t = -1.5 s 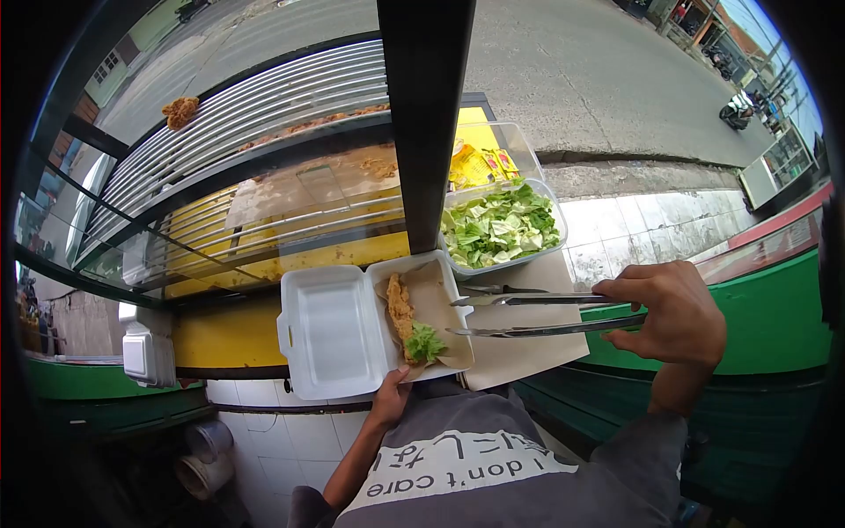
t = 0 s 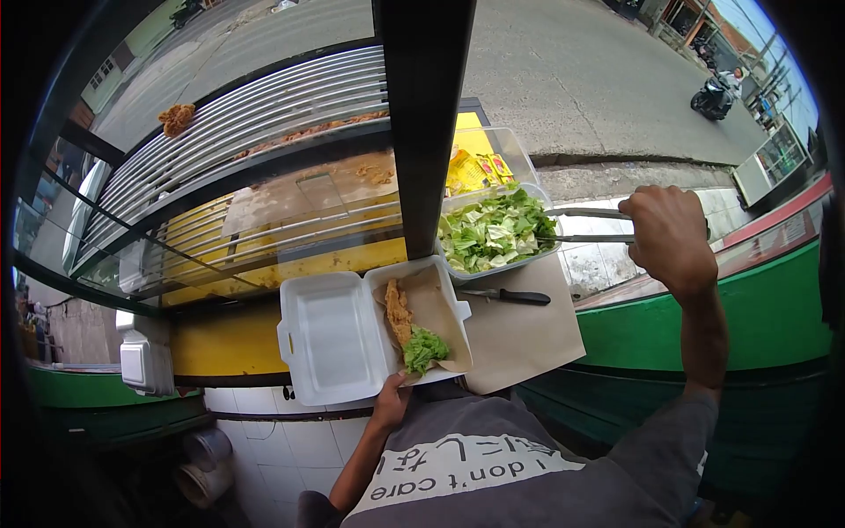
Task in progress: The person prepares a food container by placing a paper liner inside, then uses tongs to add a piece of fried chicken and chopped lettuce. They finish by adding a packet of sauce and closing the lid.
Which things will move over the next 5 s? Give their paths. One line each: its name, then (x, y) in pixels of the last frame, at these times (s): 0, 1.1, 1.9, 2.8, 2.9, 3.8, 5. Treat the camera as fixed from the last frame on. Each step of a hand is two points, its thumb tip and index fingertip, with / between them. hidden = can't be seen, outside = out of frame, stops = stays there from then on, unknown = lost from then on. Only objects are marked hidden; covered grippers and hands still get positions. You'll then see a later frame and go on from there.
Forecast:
metal tongs: (601, 226) (578, 250) (574, 260) (574, 269) (551, 308) (547, 304) (543, 242)
right hand: (649, 236)/(637, 218) (634, 271)/(620, 234) (642, 269)/(628, 239) (645, 286)/(629, 255) (622, 319)/(602, 283) (619, 314)/(599, 280) (604, 249)/(590, 223)

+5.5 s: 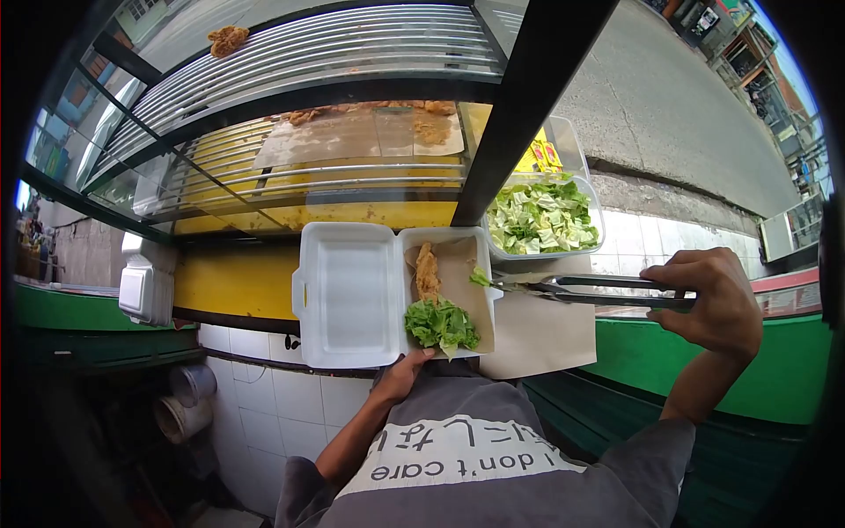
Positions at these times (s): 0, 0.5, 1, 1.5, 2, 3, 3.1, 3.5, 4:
white foam clamshell food box: (399, 294) (399, 303) (389, 298) (388, 301) (393, 297) (374, 305) (355, 315) (270, 331) (240, 325)
metal tongs: (588, 289) (521, 330) (560, 326) (609, 251) (608, 238) (388, 305) (318, 286) (269, 178) (147, 242)
portion of chopped lettuce: (441, 326) (445, 331) (457, 307) (450, 308) (454, 303) (427, 306) (412, 323) (321, 324) (280, 312)
left hand: (423, 348)/(435, 346) (436, 358)/(442, 364) (412, 362)/(423, 362) (420, 364)/(418, 361) (415, 363)/(427, 356) (400, 369)/(396, 372) (384, 370)/(382, 374) (305, 375)/(312, 385) (264, 357)/(265, 371)
right hand: (664, 315)/(651, 280) (581, 350)/(567, 310) (623, 350)/(617, 313) (652, 283)/(649, 254) (661, 271)/(658, 249) (507, 308)/(489, 248) (454, 291)/(433, 226) (337, 235)/(335, 182) (215, 258)/(181, 215)

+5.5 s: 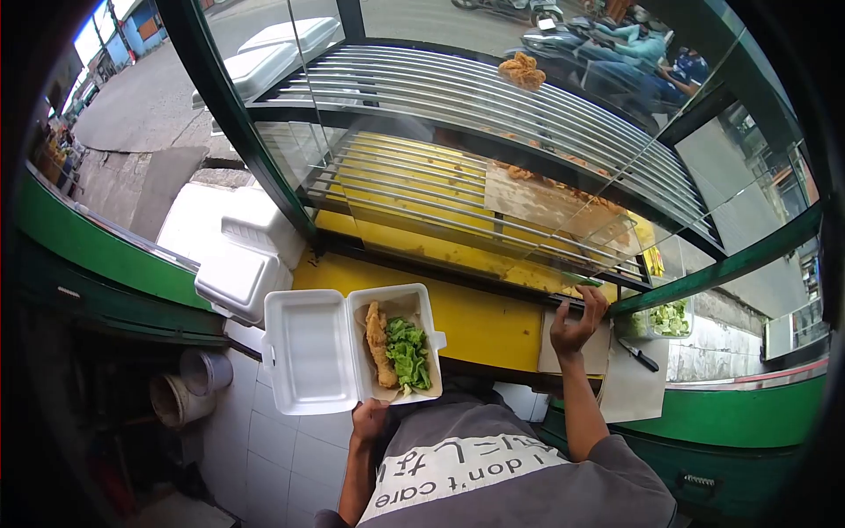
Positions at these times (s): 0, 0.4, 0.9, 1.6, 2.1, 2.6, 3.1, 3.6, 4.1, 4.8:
white foam clamshell food box: (353, 348) (359, 343) (437, 333) (434, 340) (429, 349) (469, 341) (470, 344) (474, 341) (498, 345) (523, 348)
portion of chopped lettuce: (407, 354) (416, 352) (486, 351) (482, 359) (482, 363) (516, 364) (517, 369) (517, 371) (520, 367) hidden
dark sauce packet: hidden hidden hidden hidden hidden (705, 290) (586, 328) (525, 336) (526, 336) hidden
left hand: (386, 398)/(386, 402) (381, 394)/(389, 398) (446, 389)/(453, 392) (446, 405)/(451, 408) (448, 413)/(451, 417) (469, 408)/(474, 410) (471, 409)/(477, 409) (475, 402)/(477, 405) (488, 413)/(465, 361) (527, 396)/(525, 358)
right hand: (569, 300)/(578, 289) (586, 240)/(634, 218) (630, 250)/(670, 232) (707, 239)/(706, 234) (622, 263)/(616, 250) (713, 272)/(705, 278) (597, 331)/(595, 326) (554, 350)/(548, 349) (545, 349)/(538, 350) (554, 350)/(547, 350)

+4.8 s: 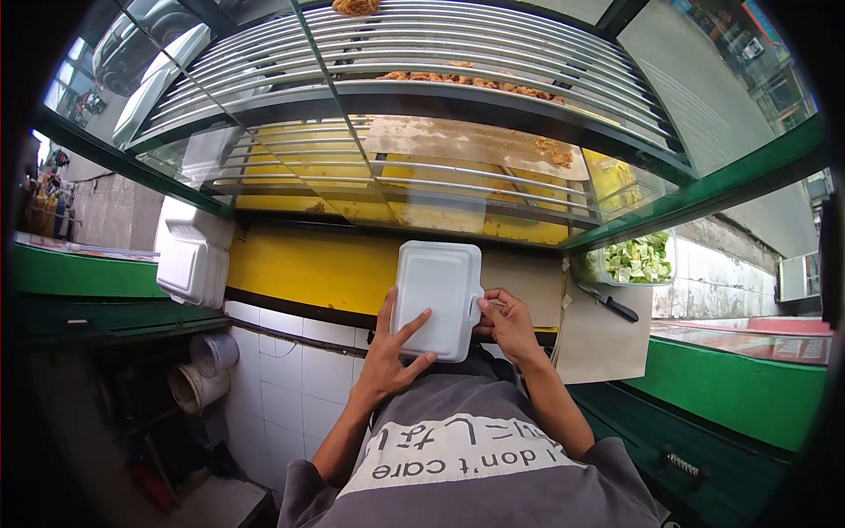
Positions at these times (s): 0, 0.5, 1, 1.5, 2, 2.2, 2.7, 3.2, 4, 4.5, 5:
white foam clamshell food box: (436, 301) (433, 301) (326, 350) (217, 369) (160, 303) (158, 284) (161, 274) (163, 265) (213, 208) (220, 209) (201, 209)
stack of open foam boxes: (194, 257) (194, 257) (194, 257) (194, 257) (194, 257) (200, 237) (197, 237) (227, 268) (263, 279) (248, 280) (267, 274)
left hand: (437, 358)/(432, 314) (406, 345)/(364, 322) (301, 389)/(297, 373) (196, 402)/(198, 388) (131, 321)/(134, 301) (128, 302)/(137, 286) unknown
right hand: (481, 301)/(475, 301) (481, 263)/(478, 255) (341, 335)/(344, 300) (218, 361)/(216, 314) (187, 270)/(197, 257) (204, 262)/(229, 245) (182, 251)/(220, 226) (214, 260)/(233, 232) (242, 261)/(253, 231) (220, 326)/(198, 259) (214, 315)/(209, 254)

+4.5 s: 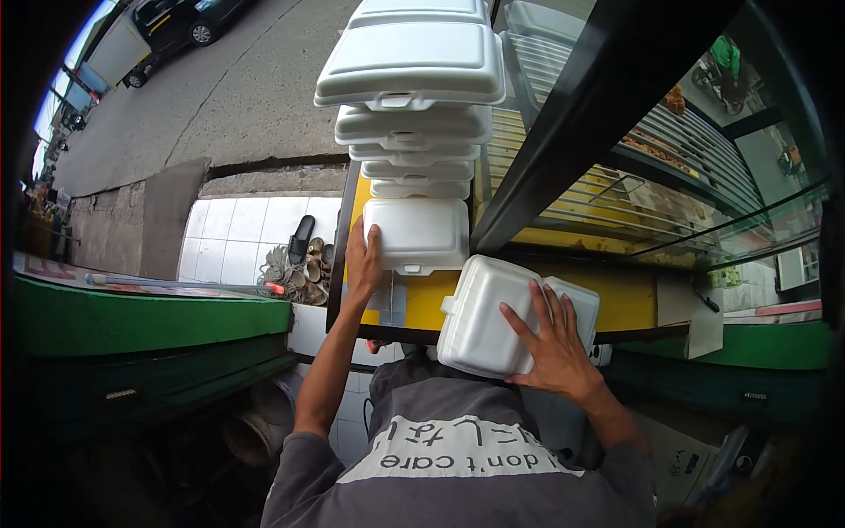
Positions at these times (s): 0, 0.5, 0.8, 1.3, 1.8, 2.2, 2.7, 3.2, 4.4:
stack of open foam boxes: (518, 321) (538, 311) (529, 315) stops
white foam clamshell food box: hidden hidden hidden hidden hidden (527, 313) (688, 369) (654, 399) (670, 307)
left hand: (375, 227)/(366, 217) (406, 284)/(391, 259) (457, 326)/(456, 311) (460, 324)/(458, 308) (462, 324)/(458, 306) (461, 322)/(457, 300) (456, 351)/(447, 324) (599, 417)/(589, 403) (657, 342)/(656, 309)
right hand: (513, 378)/(504, 306) (505, 368)/(518, 298) (464, 358)/(503, 294) (464, 351)/(498, 289) (469, 348)/(496, 286) (519, 344)/(565, 274) (668, 424)/(741, 359) (660, 434)/(665, 406) (687, 309)/(693, 304)

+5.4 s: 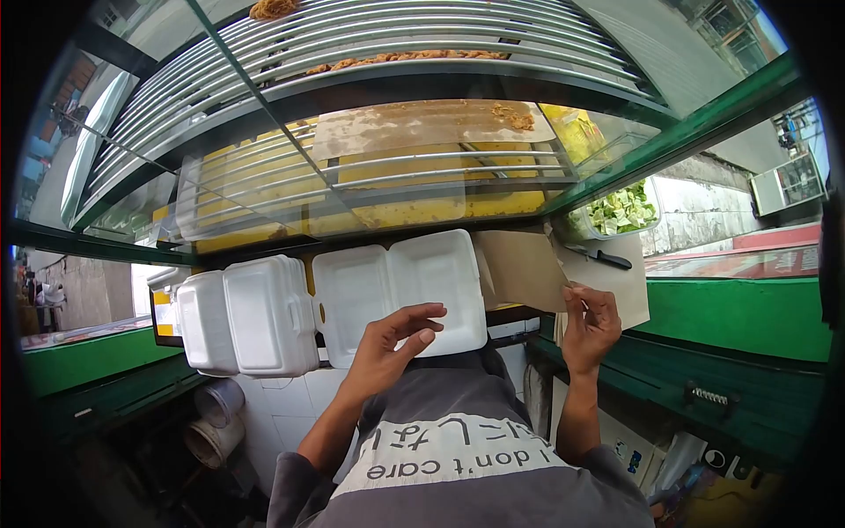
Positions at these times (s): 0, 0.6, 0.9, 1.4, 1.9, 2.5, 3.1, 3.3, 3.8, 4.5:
brown paper sheet: (523, 269) (444, 321) (457, 308) (469, 306) (455, 326) (362, 302) (424, 313) (436, 302) (438, 294) (439, 282)
brown paper sheet: (523, 269) (443, 320) (454, 310) (469, 307) (497, 293) (532, 267) (518, 269) stops
left hand: (433, 332)/(438, 310) (419, 321)/(428, 318) (419, 329)/(421, 318) (441, 332)/(424, 327) (440, 336)/(432, 323) (336, 302)/(345, 294) (390, 309)/(388, 291) (401, 305)/(389, 287) (439, 307)/(418, 261) (464, 315)/(440, 267)
right hand: (568, 293)/(573, 293) (464, 388)/(463, 370) (480, 322)/(487, 309) (501, 302)/(506, 293) (495, 315)/(500, 308) (546, 301)/(544, 293) (454, 316)/(458, 310) (468, 289)/(477, 288) (468, 274)/(475, 280) (467, 279)/(472, 276)

